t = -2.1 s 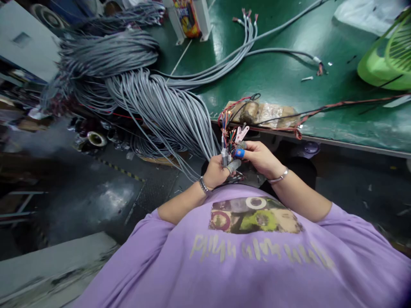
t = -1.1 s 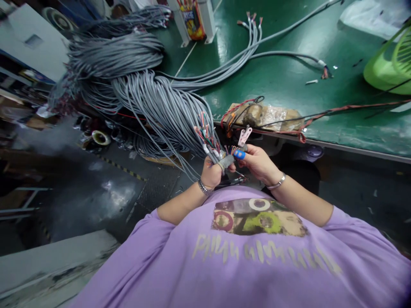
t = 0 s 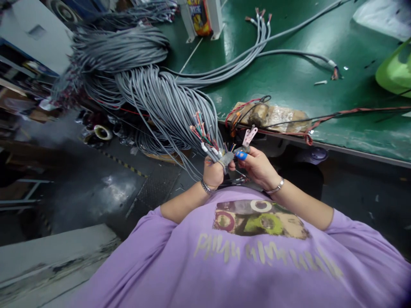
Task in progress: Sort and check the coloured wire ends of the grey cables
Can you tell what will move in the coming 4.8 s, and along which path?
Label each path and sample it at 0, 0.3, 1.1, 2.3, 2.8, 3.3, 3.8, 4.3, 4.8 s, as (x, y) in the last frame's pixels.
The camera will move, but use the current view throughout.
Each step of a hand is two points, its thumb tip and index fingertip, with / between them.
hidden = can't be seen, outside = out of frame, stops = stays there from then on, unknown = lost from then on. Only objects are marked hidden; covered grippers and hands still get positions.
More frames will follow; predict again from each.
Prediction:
bunch of grey cables with coloured wire ends: (218, 156) (219, 154) (225, 149) (223, 152) (223, 150) (223, 153) (224, 152) (224, 151) (223, 156)
left hand: (234, 151)/(230, 163) (237, 152)/(232, 161) (246, 148)/(238, 160) (244, 151)/(237, 162) (246, 149)/(238, 160) (244, 152)/(237, 163) (245, 149)/(239, 162) (244, 149)/(238, 160) (241, 155)/(237, 164)
right hand: (236, 154)/(239, 155) (261, 128)/(244, 144) (256, 124)/(240, 139) (256, 125)/(245, 135) (258, 125)/(239, 134) (258, 123)/(247, 136) (257, 124)/(237, 137) (261, 122)/(241, 134) (259, 139)/(245, 151)

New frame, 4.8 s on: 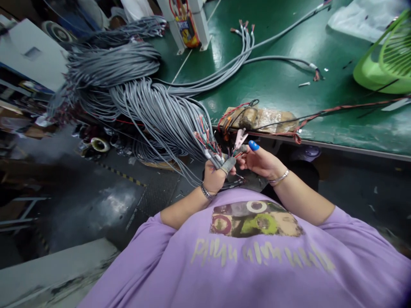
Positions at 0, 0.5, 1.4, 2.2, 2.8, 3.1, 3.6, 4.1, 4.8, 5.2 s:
bunch of grey cables with coloured wire ends: (217, 160) (228, 161) (218, 162) (212, 158) (221, 154) (222, 155) (217, 157) (220, 154) (216, 155) (216, 155)
left hand: (235, 158)/(232, 166) (247, 169)/(237, 171) (236, 162)/(235, 170) (228, 154)/(228, 163) (242, 155)/(238, 165) (243, 155)/(238, 165) (235, 154)/(235, 165) (239, 152)/(236, 162) (234, 150)/(233, 161) (234, 150)/(233, 160)
right hand: (250, 141)/(239, 154) (234, 163)/(238, 163) (230, 157)/(235, 160) (246, 147)/(241, 154) (250, 125)/(234, 137) (250, 124)/(235, 138) (244, 128)/(237, 138) (245, 125)/(237, 137) (245, 127)/(238, 138) (251, 131)/(246, 142)

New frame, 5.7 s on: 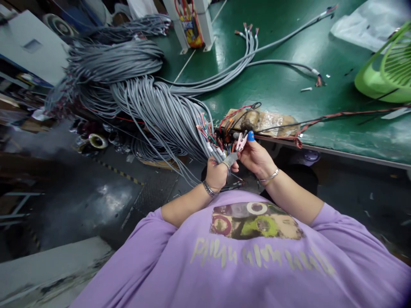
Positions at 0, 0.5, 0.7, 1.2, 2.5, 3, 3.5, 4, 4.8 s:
bunch of grey cables with coloured wire ends: (218, 155) (219, 156) (217, 158) (217, 156) (218, 159) (223, 168) (198, 168) (217, 164) (214, 159)
left hand: (239, 152)/(234, 162) (240, 154)/(234, 165) (236, 157)/(234, 165) (236, 152)/(233, 161) (239, 165)/(239, 163) (241, 183)/(236, 171) (213, 166)/(214, 165) (234, 166)/(234, 166) (231, 160)/(229, 166)
right hand: (248, 128)/(239, 140) (253, 128)/(238, 140) (255, 128)/(240, 141) (248, 130)/(239, 141) (256, 159)/(252, 157) (231, 169)/(234, 165) (250, 160)/(255, 157) (236, 170)/(238, 167) (233, 171)/(236, 168)

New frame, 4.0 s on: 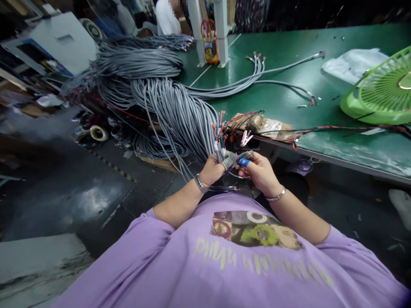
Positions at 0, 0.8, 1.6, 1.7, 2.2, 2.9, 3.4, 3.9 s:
bunch of grey cables with coloured wire ends: (222, 155) (219, 152) (218, 153) (218, 153) (216, 151) (219, 155) (218, 156) (223, 146)
right hand: (239, 161)/(240, 161) (235, 163)/(237, 163) (235, 153)/(239, 156) (236, 153)/(239, 156) (236, 152)/(241, 159) (232, 152)/(237, 156) (239, 150)/(243, 154) (253, 130)/(241, 142)

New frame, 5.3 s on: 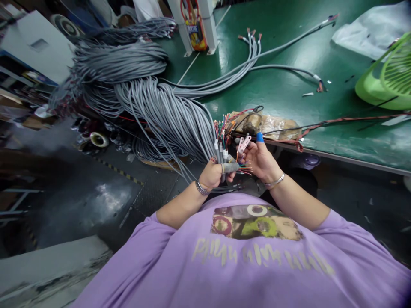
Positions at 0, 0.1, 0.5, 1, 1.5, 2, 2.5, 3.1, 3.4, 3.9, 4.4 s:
left hand: (240, 166)/(233, 169) (240, 165)/(233, 168) (243, 162)/(235, 165) (243, 164)/(235, 167) (241, 161)/(234, 167) (240, 164)/(235, 168) (237, 160)/(233, 164) (243, 161)/(236, 167) (240, 163)/(234, 168) (237, 158)/(232, 163) (239, 159)/(233, 166)
right hand: (259, 127)/(241, 143) (256, 127)/(240, 142) (252, 129)/(240, 144) (257, 129)/(240, 145) (248, 136)/(240, 148) (237, 161)/(240, 160) (252, 134)/(243, 149) (251, 129)/(239, 141) (257, 127)/(239, 144) (246, 133)/(243, 145) (248, 132)/(240, 140)

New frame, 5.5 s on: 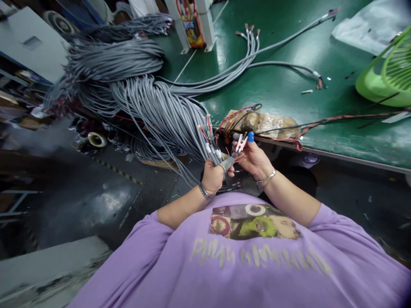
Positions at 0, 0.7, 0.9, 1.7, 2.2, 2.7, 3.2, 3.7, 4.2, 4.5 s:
right hand: (246, 128)/(239, 139) (248, 128)/(236, 141) (250, 129)/(240, 142) (248, 130)/(236, 140) (250, 130)/(239, 140) (239, 160)/(237, 159) (232, 160)/(237, 161) (250, 130)/(237, 144) (250, 129)/(238, 142) (249, 149)/(240, 158)

